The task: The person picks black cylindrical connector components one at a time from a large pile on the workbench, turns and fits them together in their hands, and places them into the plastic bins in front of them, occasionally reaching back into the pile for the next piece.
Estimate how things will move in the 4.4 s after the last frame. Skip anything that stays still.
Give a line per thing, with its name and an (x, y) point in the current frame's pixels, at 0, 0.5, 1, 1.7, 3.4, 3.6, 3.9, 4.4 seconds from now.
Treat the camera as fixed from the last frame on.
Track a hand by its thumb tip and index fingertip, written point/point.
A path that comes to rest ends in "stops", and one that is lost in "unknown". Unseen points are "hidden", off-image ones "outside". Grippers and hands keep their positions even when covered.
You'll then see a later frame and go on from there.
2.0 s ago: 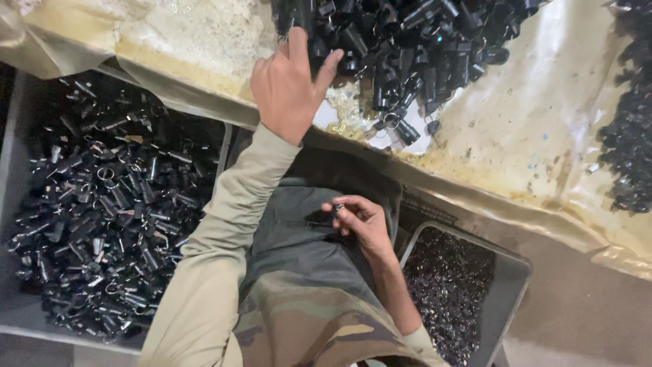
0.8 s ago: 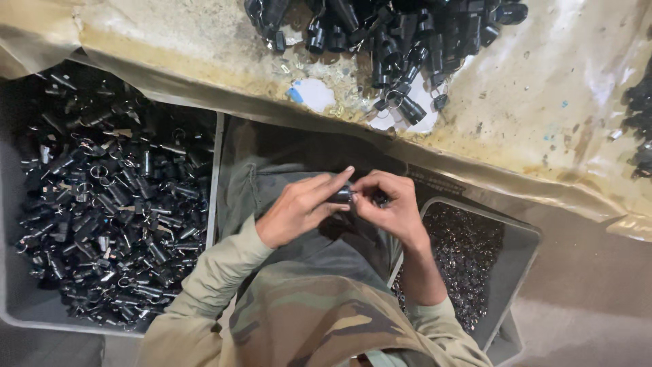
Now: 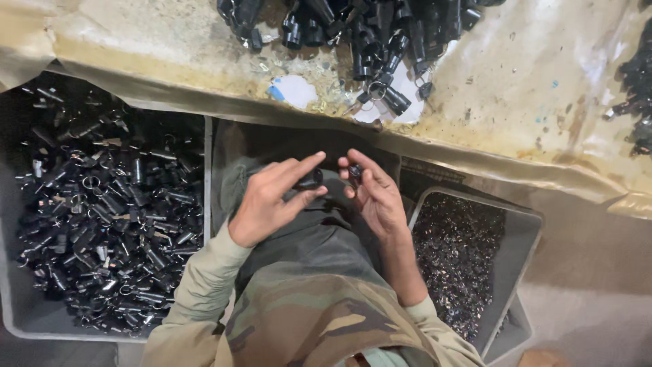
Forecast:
black cylindrical lock housing: (309, 179) (310, 204) (319, 196) (319, 180) hidden hidden hidden hidden
small black switch insert: (356, 171) (354, 180) (337, 190) hidden hidden hidden hidden hidden
left hand: (321, 195)/(322, 152) (320, 218)/(332, 184) (319, 209)/(328, 170) (302, 195)/(295, 167) outside outside outside (339, 24)/outside
right hand: (372, 174)/(357, 157) (364, 182)/(354, 166) (337, 196)/(344, 182) (352, 182)/(351, 172) (420, 199)/(403, 190) (424, 196)/(409, 194) (423, 193)/(413, 193) (464, 209)/(455, 196)

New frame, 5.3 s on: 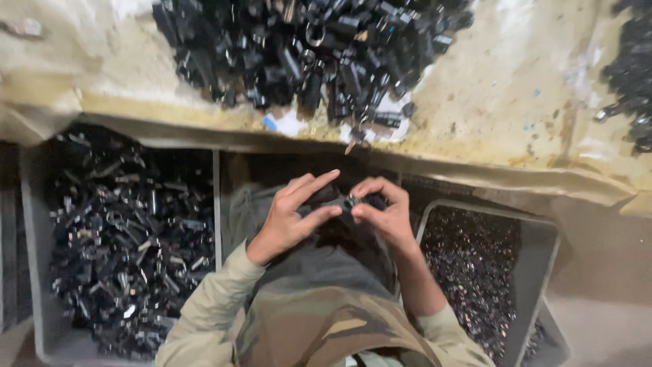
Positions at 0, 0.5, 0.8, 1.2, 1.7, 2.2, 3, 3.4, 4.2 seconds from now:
black cylindrical lock housing: (326, 202) (328, 199) (322, 200) (312, 197) (309, 201) (312, 211) hidden hidden hidden
handful of small black switch inserts: (369, 202) (367, 199) (509, 150) (369, 202) (359, 207) (350, 208) (547, 164) (480, 179) (356, 207)
black cylindrical lock housing: hidden hidden hidden hidden hidden hidden hidden (210, 64) (295, 181)
left hand: (335, 209)/(336, 170) (332, 216)/(337, 177) (329, 215)/(331, 177) (321, 210)/(320, 177) (322, 212)/(317, 184) (321, 226)/(324, 189) (203, 187)/(193, 175) (231, 66)/(194, 50) (304, 187)/(303, 160)
right hand: (350, 205)/(356, 193) (344, 201)/(351, 194) (485, 133)/(485, 131) (367, 208)/(366, 192) (364, 208)/(358, 198) (328, 211)/(327, 204) (569, 143)/(546, 136) (475, 152)/(457, 156) (359, 205)/(351, 198)

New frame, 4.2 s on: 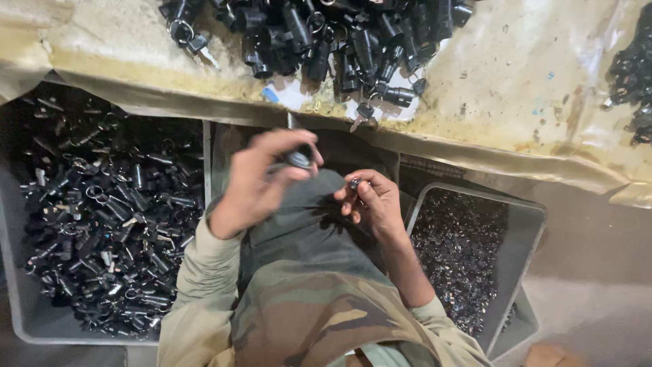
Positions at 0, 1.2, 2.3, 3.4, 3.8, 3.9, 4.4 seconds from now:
handful of small black switch inserts: (354, 188) (341, 175) (357, 179) (351, 205) (346, 192) (351, 198) (335, 185)
black cylindrical lock housing: (297, 158) (206, 181) hidden hidden hidden hidden hidden
black cylindrical lock housing: hidden (262, 61) (328, 183) hidden hidden hidden hidden
black cylindrical lock housing: hidden hidden (252, 41) (252, 41) (252, 47) (232, 64) (319, 190)
left hand: (306, 164)/(307, 135) (238, 174)/(220, 160) (332, 197)/(331, 162) (221, 178)/(211, 168) (257, 64)/(238, 27) (246, 73)/(222, 43) (323, 206)/(327, 162)
right hand: (358, 185)/(349, 178) (345, 178)/(334, 168) (351, 177)/(354, 171) (354, 199)/(332, 201) (344, 196)/(336, 178) (343, 199)/(338, 181) (335, 192)/(339, 181)

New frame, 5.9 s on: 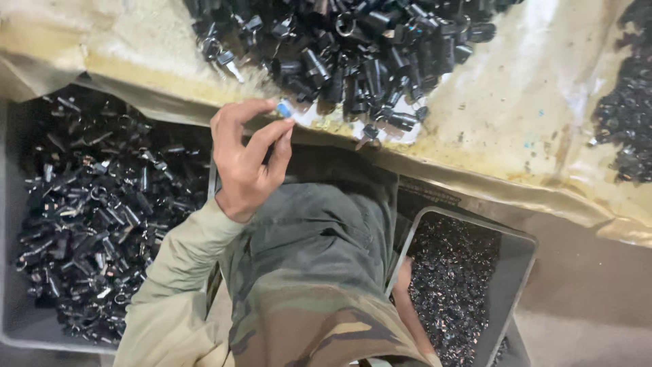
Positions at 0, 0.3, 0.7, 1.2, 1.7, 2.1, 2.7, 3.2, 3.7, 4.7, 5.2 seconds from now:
black cylindrical lock housing: (401, 121) (401, 121) (401, 121) (401, 121) (399, 110) (398, 93) (390, 171) (313, 197) (311, 209) hidden hidden
handful of small black switch inserts: hidden hidden (426, 247) (434, 256) (437, 260) (431, 255) (417, 232) (345, 196) (339, 209) (365, 208) (359, 209)
black cylindrical lock housing: hidden hidden hidden hidden hidden hidden hidden hidden (298, 83) (305, 52) (301, 82)
left hand: (287, 133)/(286, 123) (287, 139)/(287, 131) (304, 132)/(307, 123) (371, 157)/(385, 139) (400, 125)/(409, 103) (402, 109)/(404, 82) (376, 171)/(399, 150) (315, 212)/(322, 175) (316, 220)/(321, 187) (303, 99)/(313, 70) (307, 94)/(306, 62)
right hand: (403, 231)/(394, 227) (403, 234)/(386, 231) (450, 223)/(443, 220) (464, 250)/(451, 238) (461, 243)/(457, 238) (459, 243)/(453, 232) (435, 224)/(422, 214) (328, 197)/(328, 193) (323, 207)/(322, 201) (376, 186)/(354, 185) (378, 200)/(352, 197)

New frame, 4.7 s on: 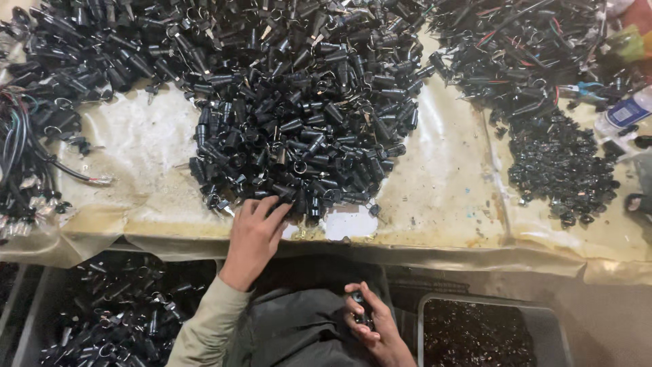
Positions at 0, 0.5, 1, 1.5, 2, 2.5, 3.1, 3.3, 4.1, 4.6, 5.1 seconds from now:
handful of small black switch inserts: (362, 309) (355, 310) (350, 318) (344, 293) (347, 316) (356, 314) (356, 310) (358, 312) (350, 302) (527, 206) (350, 317)
black cylindrical lock housing: (283, 192) (281, 212) (316, 265) (313, 301) (315, 326) hidden hidden hidden hidden hidden hidden
black cylindrical lock housing: hidden hidden (259, 210) (259, 210) (259, 210) (259, 210) (246, 217) (251, 227) (315, 305) (313, 307) (301, 302)
left hand: (285, 223)/(288, 202) (283, 218)/(278, 198) (311, 274)/(317, 247) (318, 312)/(316, 278) (318, 334)/(316, 298) (177, 326)/(167, 322) (252, 228)/(246, 206) (270, 241)/(247, 223) (315, 320)/(317, 281) (320, 323)/(319, 284) (311, 313)/(308, 280)
right hand: (366, 284)/(347, 288) (370, 297)/(347, 300) (354, 306)/(339, 310) (322, 295)/(328, 295) (325, 322)/(324, 322) (350, 307)/(344, 294) (354, 305)/(347, 293) (354, 314)/(350, 299) (329, 304)/(334, 298) (511, 186)/(518, 185) (355, 287)/(334, 289)

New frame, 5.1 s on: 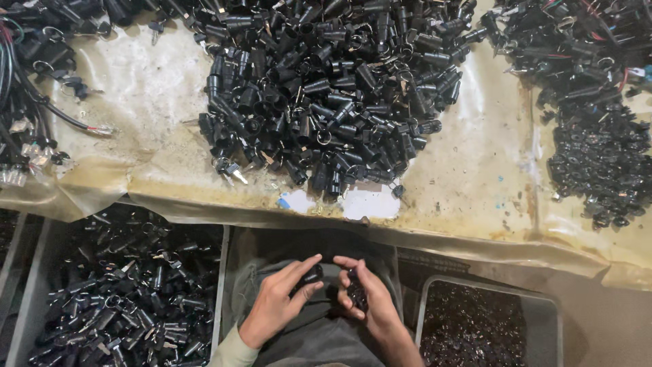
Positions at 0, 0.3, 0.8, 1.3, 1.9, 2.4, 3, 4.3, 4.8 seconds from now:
handful of small black switch inserts: (357, 292) (362, 285) (360, 292) (354, 275) (344, 286) (348, 302) (337, 289) (349, 280) (358, 287)
black cylindrical lock housing: (311, 275) (314, 270) (312, 271) (320, 276) (310, 294) hidden hidden hidden hidden
black cylindrical lock housing: hidden hidden hidden hidden hidden (296, 175) (299, 173) (318, 281) hidden
left hand: (320, 287)/(319, 254) (321, 284)/(322, 249) (319, 285)/(320, 257) (322, 290)/(325, 254) (315, 307)/(319, 269) (198, 284)/(182, 284) (287, 194)/(310, 177) (324, 297)/(325, 262) (212, 273)/(204, 265)
right hand: (365, 263)/(342, 261) (370, 260)/(350, 259) (359, 284)/(349, 274) (334, 276)/(340, 267) (323, 293)/(322, 292) (336, 277)/(322, 279) (341, 292)/(331, 282) (333, 283)/(333, 280) (350, 273)/(339, 267)

